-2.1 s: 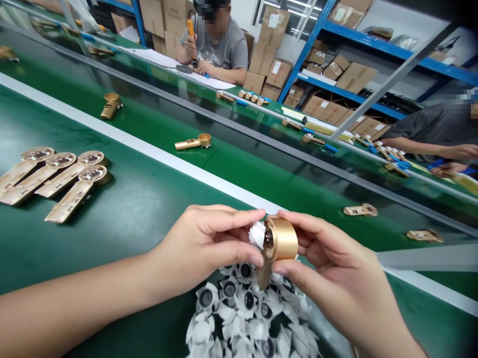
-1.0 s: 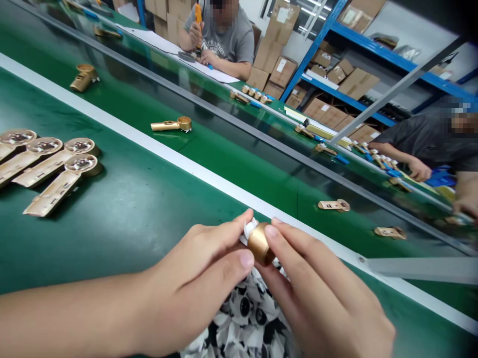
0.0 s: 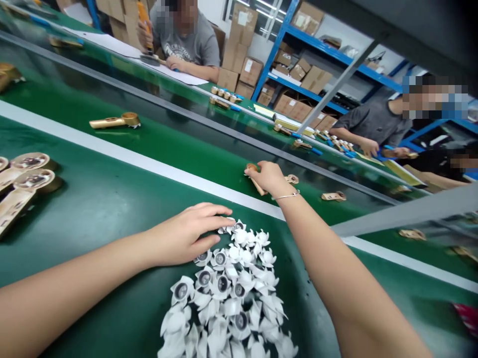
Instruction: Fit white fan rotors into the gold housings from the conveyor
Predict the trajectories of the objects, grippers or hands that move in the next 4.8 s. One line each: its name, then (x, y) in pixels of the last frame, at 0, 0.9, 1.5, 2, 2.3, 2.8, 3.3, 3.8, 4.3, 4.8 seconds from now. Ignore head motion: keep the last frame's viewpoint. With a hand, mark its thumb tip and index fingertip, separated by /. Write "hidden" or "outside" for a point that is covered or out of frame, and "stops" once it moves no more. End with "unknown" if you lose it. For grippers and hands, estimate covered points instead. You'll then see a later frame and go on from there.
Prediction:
gold fan housing: (255, 177) (234, 165) stops
gold fan housing: (290, 180) (290, 180) (290, 180) (290, 180) (290, 180) (290, 180) (243, 186) (235, 226) (238, 224) (225, 219)
white fan rotor: (226, 228) (202, 216) (220, 225) (220, 227) (219, 229) (209, 206) (201, 180) (218, 216) (219, 217) (211, 211)
left hand: (218, 232)/(236, 221) (207, 225)/(209, 213) (225, 240)/(232, 215) (224, 241)/(230, 217) (225, 244)/(227, 221) (216, 216)/(214, 202) (202, 186)/(205, 172) (218, 236)/(225, 201) (221, 239)/(229, 205) (211, 226)/(229, 198)
right hand: (251, 165)/(257, 163) (299, 262)/(294, 273) (230, 229)/(227, 237) (231, 231)/(227, 238) (231, 231)/(226, 236) (235, 166)/(236, 153) (244, 186)/(252, 170) (235, 239)/(236, 198) (235, 239)/(235, 195) (225, 236)/(222, 201)

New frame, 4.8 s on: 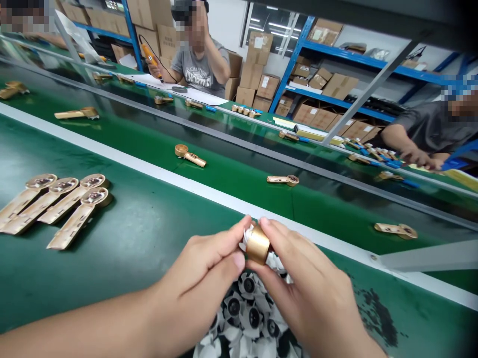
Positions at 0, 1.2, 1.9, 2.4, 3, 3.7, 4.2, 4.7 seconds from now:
gold fan housing: (258, 244) (166, 147) stops
gold fan housing: (283, 180) (283, 180) (283, 180) (283, 180) (230, 158) (270, 259) (266, 250) (248, 199)
white fan rotor: hidden (231, 235) (259, 263) (249, 244) (227, 201) (254, 248) (254, 240) hidden
left hand: (247, 253)/(264, 222) (241, 248)/(244, 227) (265, 280)/(262, 250) (261, 260)/(249, 239) (234, 204)/(229, 194) (258, 271)/(263, 231) (257, 265)/(269, 218) (233, 214)/(233, 195)
right hand: (260, 264)/(259, 227) (342, 306)/(329, 299) (277, 262)/(274, 274) (270, 270)/(255, 261) (232, 159)/(236, 152) (252, 279)/(257, 226) (255, 259)/(262, 219) (243, 183)/(252, 183)

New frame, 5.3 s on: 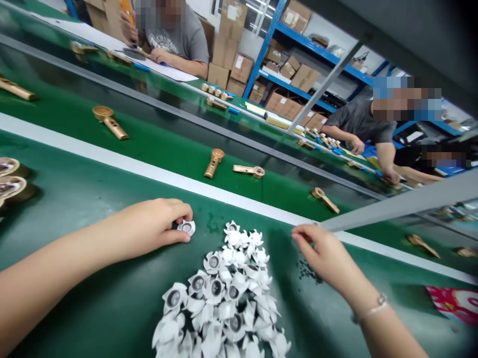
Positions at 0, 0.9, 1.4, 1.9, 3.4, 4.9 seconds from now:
gold fan housing: (249, 171) (249, 171) (249, 171) (249, 171) (205, 225) (173, 209)
white fan rotor: (186, 229) (199, 227) (201, 246) (202, 245) (153, 205) (179, 201)
left hand: (190, 234)/(186, 228) (204, 240)/(198, 226) (210, 268)/(209, 247) (213, 268)/(212, 246) (182, 228)/(195, 192) (190, 216)/(211, 195)
right hand: (293, 231)/(291, 234) (287, 250)/(283, 256) (219, 240)/(214, 250) (221, 243)/(216, 251) (221, 235)/(227, 191) (210, 224)/(208, 196)

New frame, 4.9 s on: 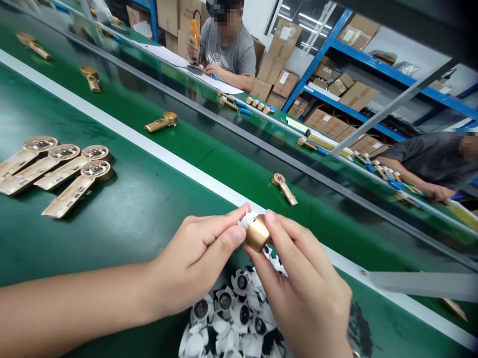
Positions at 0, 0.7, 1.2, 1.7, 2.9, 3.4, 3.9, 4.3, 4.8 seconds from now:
gold fan housing: (258, 233) (250, 176) (166, 124) stops
gold fan housing: (284, 188) (284, 188) (284, 188) (284, 188) (284, 188) (230, 150) (272, 232) (267, 234) (259, 230)
white fan rotor: hidden (206, 311) (230, 242) (234, 234) (242, 240) (223, 185) (248, 223) (247, 227) (240, 225)
left hand: (242, 232)/(266, 215) (202, 326)/(210, 291) (236, 248)/(232, 243) (239, 249)/(238, 234) (254, 262)/(243, 239) (234, 205)/(223, 186) (257, 247)/(251, 212) (255, 254)/(254, 216) (259, 245)/(270, 215)
right hand: (257, 244)/(263, 216) (255, 176)/(262, 167) outside (346, 335)/(334, 335) (264, 252)/(244, 234) (226, 160)/(232, 157) (250, 241)/(250, 235) (251, 242)/(248, 238) (250, 253)/(251, 231)

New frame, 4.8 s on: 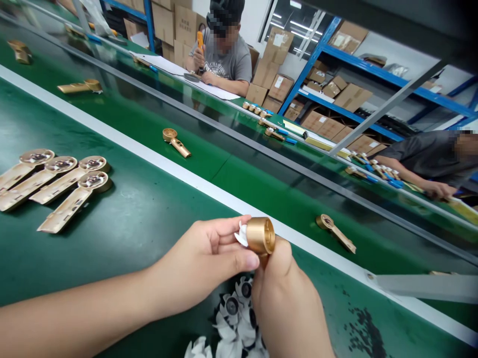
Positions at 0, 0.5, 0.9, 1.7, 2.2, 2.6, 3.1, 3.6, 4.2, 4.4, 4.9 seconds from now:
gold fan housing: (261, 238) (266, 238) (261, 241) (281, 199) stops
gold fan housing: (335, 232) (335, 232) (335, 232) (335, 232) (335, 232) (335, 232) (335, 232) (335, 232) (272, 193) (290, 227) (268, 247)
white fan rotor: hidden hidden hidden (238, 268) (241, 260) (247, 254) (249, 278) (245, 268) (251, 247) (251, 248) (248, 251)
left hand: (262, 256)/(273, 223) (266, 292)/(274, 221) (269, 305)/(285, 238) (231, 270)/(248, 278) (241, 264)/(249, 256) (252, 265)/(251, 245) (256, 323)/(252, 277) (255, 310)/(252, 272) (259, 279)/(263, 233) (256, 263)/(267, 239) (257, 281)/(253, 251)
right hand: (253, 262)/(253, 239) (260, 266)/(257, 237) (261, 269)/(251, 249) (345, 262)/(339, 259) (337, 312)/(325, 309) (315, 283)/(312, 290) (263, 276)/(259, 281) (269, 287)/(254, 279) (262, 204)/(264, 205) (290, 244)/(282, 244) (271, 264)/(266, 251)

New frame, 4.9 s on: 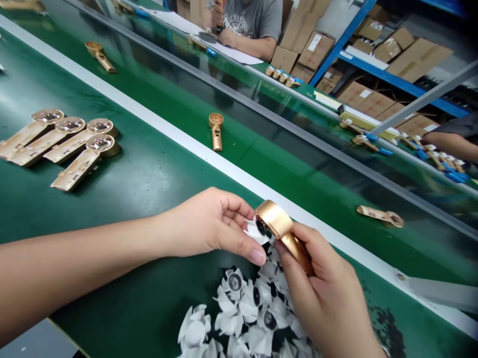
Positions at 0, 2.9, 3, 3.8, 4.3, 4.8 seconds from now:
gold fan housing: (282, 229) (291, 172) stops
gold fan housing: (380, 216) (380, 216) (380, 216) (380, 216) (380, 216) (320, 174)
white fan rotor: hidden (256, 244) (268, 238) (395, 283) (377, 201) (362, 142)
left hand: (265, 264)/(262, 230) (259, 248)/(258, 238) (272, 252)/(271, 237) (380, 287)/(398, 289) (384, 215)/(373, 198) (366, 160)/(370, 144)
right hand: (283, 248)/(278, 232) outside (415, 348)/(411, 357) (425, 291)/(429, 310) (360, 222)/(345, 197) (322, 175)/(332, 152)

